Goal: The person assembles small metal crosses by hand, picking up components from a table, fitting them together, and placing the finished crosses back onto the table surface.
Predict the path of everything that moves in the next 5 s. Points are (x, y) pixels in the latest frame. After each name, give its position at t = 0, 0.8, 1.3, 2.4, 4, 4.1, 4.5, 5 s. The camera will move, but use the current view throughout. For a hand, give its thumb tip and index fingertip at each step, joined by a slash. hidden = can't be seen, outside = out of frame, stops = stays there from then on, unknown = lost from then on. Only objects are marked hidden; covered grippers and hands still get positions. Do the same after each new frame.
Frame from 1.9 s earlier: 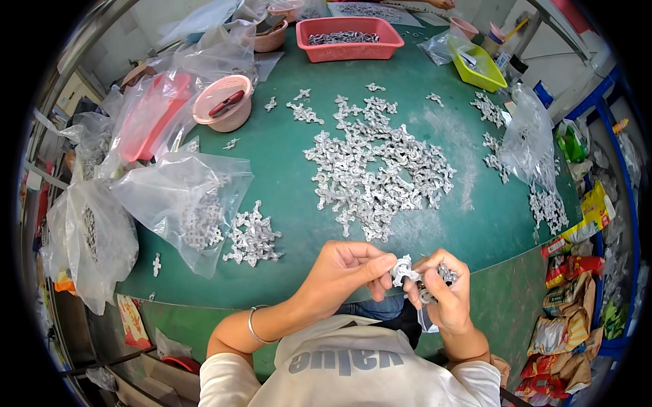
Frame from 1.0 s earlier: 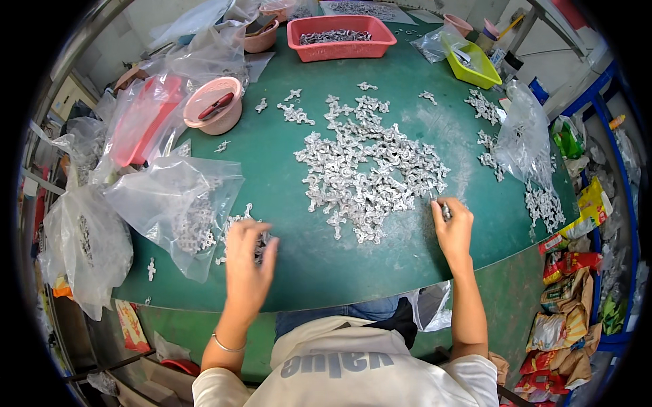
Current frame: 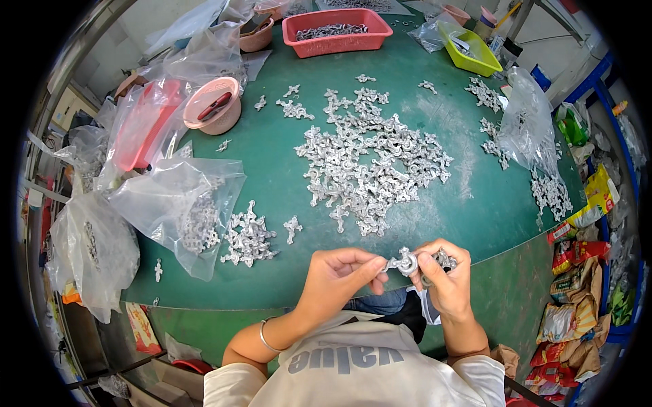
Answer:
bunch of small metal crosses: (444, 261) (463, 188) (462, 145) (417, 107) (436, 256) (437, 257) (427, 236) (432, 191)
small metal cross: (428, 86) (428, 86) (428, 86) (402, 105) (381, 260) (380, 260) (346, 250) hidden
left hand: (377, 262)/(384, 266) (311, 238)/(306, 220) (288, 247)/(285, 236) (306, 240)/(306, 222) (365, 249)/(374, 261) (364, 250)/(375, 261) (334, 239)/(340, 249) (259, 235)/(252, 222)
right hand: (421, 255)/(412, 259) (463, 161)/(458, 167) (449, 146)/(450, 137) (406, 112)/(413, 104) (410, 251)/(404, 257) (410, 252)/(404, 258) (402, 240)/(396, 233) (422, 192)/(423, 184)

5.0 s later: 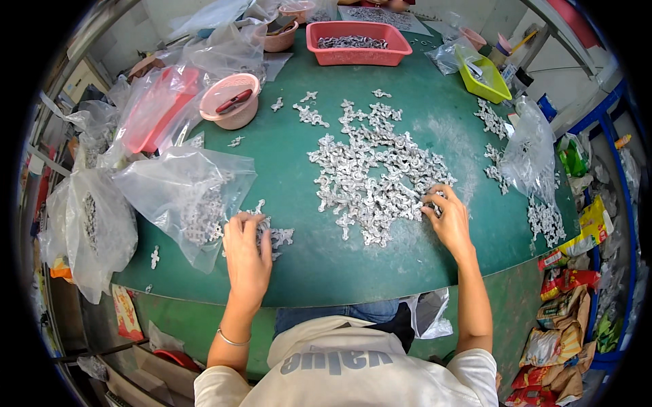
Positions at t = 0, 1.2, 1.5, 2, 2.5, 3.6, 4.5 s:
bunch of small metal crosses: (435, 209) (450, 223) (441, 256) (441, 299) (436, 294) (467, 230) (450, 269)
small metal cross: hidden (417, 218) (399, 254) (396, 268) (389, 269) hidden hidden
small metal cross: hidden hidden (451, 212) (451, 212) (451, 212) (442, 225) (413, 269)
left hand: (267, 233)/(262, 219) (346, 255)/(347, 229) (384, 263)/(392, 240) (379, 273)/(387, 257) (373, 275)/(381, 257) (336, 262)/(343, 247) (389, 280)/(395, 262)
right hand: (426, 209)/(427, 201) (430, 220)/(427, 228) (419, 254)/(414, 261) (411, 283)/(419, 275) (406, 281)/(413, 268) (449, 227)/(452, 227) (426, 267)/(431, 265)

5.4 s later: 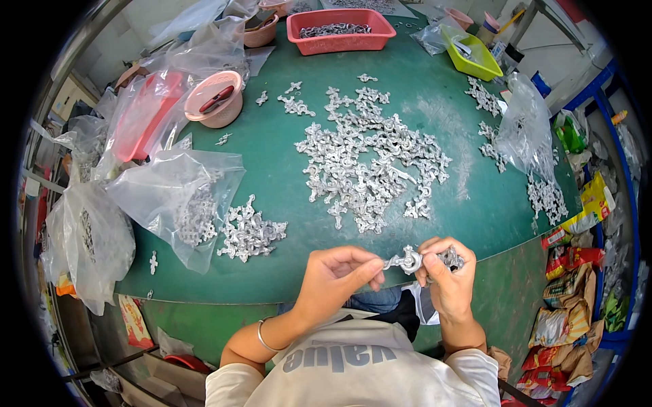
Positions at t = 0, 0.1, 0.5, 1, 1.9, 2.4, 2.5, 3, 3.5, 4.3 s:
bunch of small metal crosses: (449, 259) (449, 258) (447, 256) (444, 260) (445, 268) (450, 271) (449, 271) (460, 218) (452, 222) (438, 263)
small metal cross: (406, 260) (409, 261) (411, 264) (415, 276) (420, 288) (421, 291) (420, 291) (333, 231) (276, 198) (276, 198)
small metal cross: hidden hidden hidden hidden hidden hidden hidden hidden (426, 213) (400, 260)
left hand: (376, 264)/(379, 267) (378, 268)/(381, 272) (382, 278)/(386, 278) (391, 305)/(395, 295) (402, 319)/(405, 306) (405, 321)/(410, 312) (404, 321)/(410, 311) (327, 255)/(338, 249) (325, 266)/(327, 246) (377, 262)/(383, 257)
right hand: (425, 256)/(421, 256) (426, 254)/(422, 254) (430, 252)/(422, 254) (426, 257)/(418, 258) (424, 266)/(416, 267) (427, 268)/(418, 271) (427, 268)/(418, 271) (442, 210)/(443, 204) (436, 216)/(438, 211) (414, 258)/(408, 254)

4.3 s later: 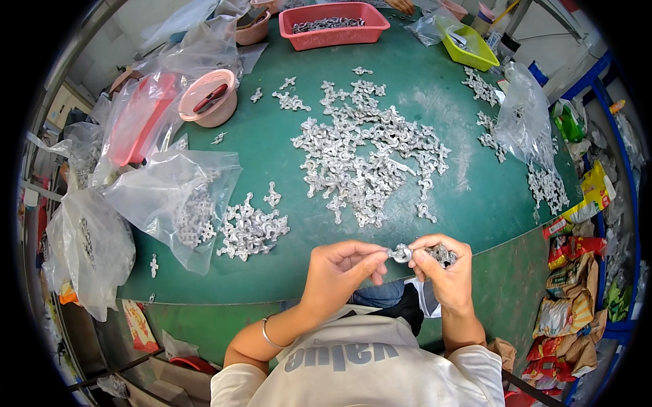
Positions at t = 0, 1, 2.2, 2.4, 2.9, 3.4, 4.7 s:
bunch of small metal crosses: (440, 255) (444, 252) (445, 259) (443, 255) (455, 233) (453, 223) (438, 263)
small metal cross: (401, 253) (408, 264) (406, 266) (408, 264) hidden hidden hidden
small metal cross: (425, 212) (425, 212) (425, 212) (425, 212) (425, 212) (424, 212) (394, 262)
left hand: (378, 256)/(384, 252) (383, 273)/(394, 270) (385, 287)/(383, 256) (390, 288)/(388, 253) (279, 209)/(274, 192) (286, 219)/(285, 201) (378, 265)/(383, 260)
right hand: (416, 252)/(409, 248) (425, 247)/(419, 255) (423, 254)/(414, 252) (429, 248)/(416, 250) (464, 204)/(455, 204) (434, 223)/(435, 222) (412, 266)/(411, 265)

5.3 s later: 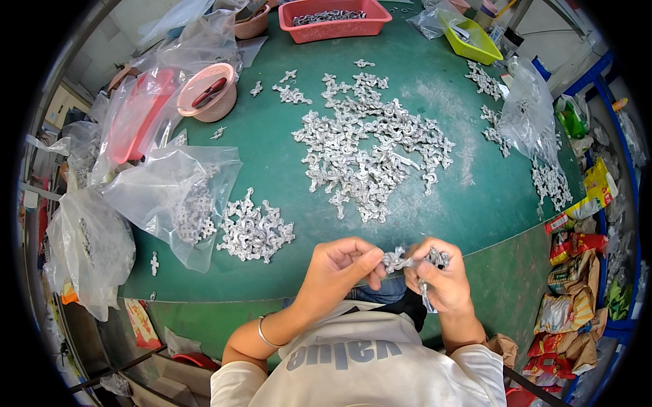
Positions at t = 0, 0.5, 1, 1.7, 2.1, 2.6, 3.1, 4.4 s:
bunch of small metal crosses: (437, 259) (427, 251) (415, 254) (439, 251) (437, 250) (439, 250) (428, 253) hidden
small metal cross: (395, 260) (281, 232) hidden hidden hidden hidden hidden hidden
left hand: (375, 255)/(382, 261) (274, 230)/(278, 220) (400, 273)/(397, 255) (385, 269)/(388, 257) (376, 264)/(382, 265) (374, 267)/(386, 265) (385, 268)/(394, 259) (400, 284)/(409, 271)
right hand: (414, 268)/(412, 264) (439, 214)/(428, 228) (427, 225)/(420, 238) (425, 241)/(420, 241) (421, 239)/(420, 241) (426, 236)/(421, 242) (423, 237)/(419, 233) (445, 275)/(449, 274)

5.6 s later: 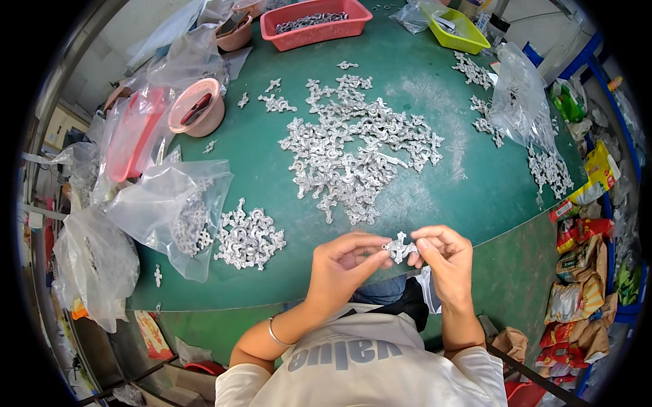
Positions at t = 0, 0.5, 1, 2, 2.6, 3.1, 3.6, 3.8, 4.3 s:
small metal cross: (399, 248) (397, 254) (395, 259) (390, 280) (404, 282) stops
left hand: (383, 256)/(387, 238) (378, 252)/(383, 261) (374, 250)/(379, 263) (378, 254)/(379, 271) (394, 256)/(392, 275) stops
right hand: (418, 242)/(411, 239) (418, 252)/(416, 254) (418, 256)/(414, 259) (391, 308)/(403, 289) (396, 313)/(412, 292) stops

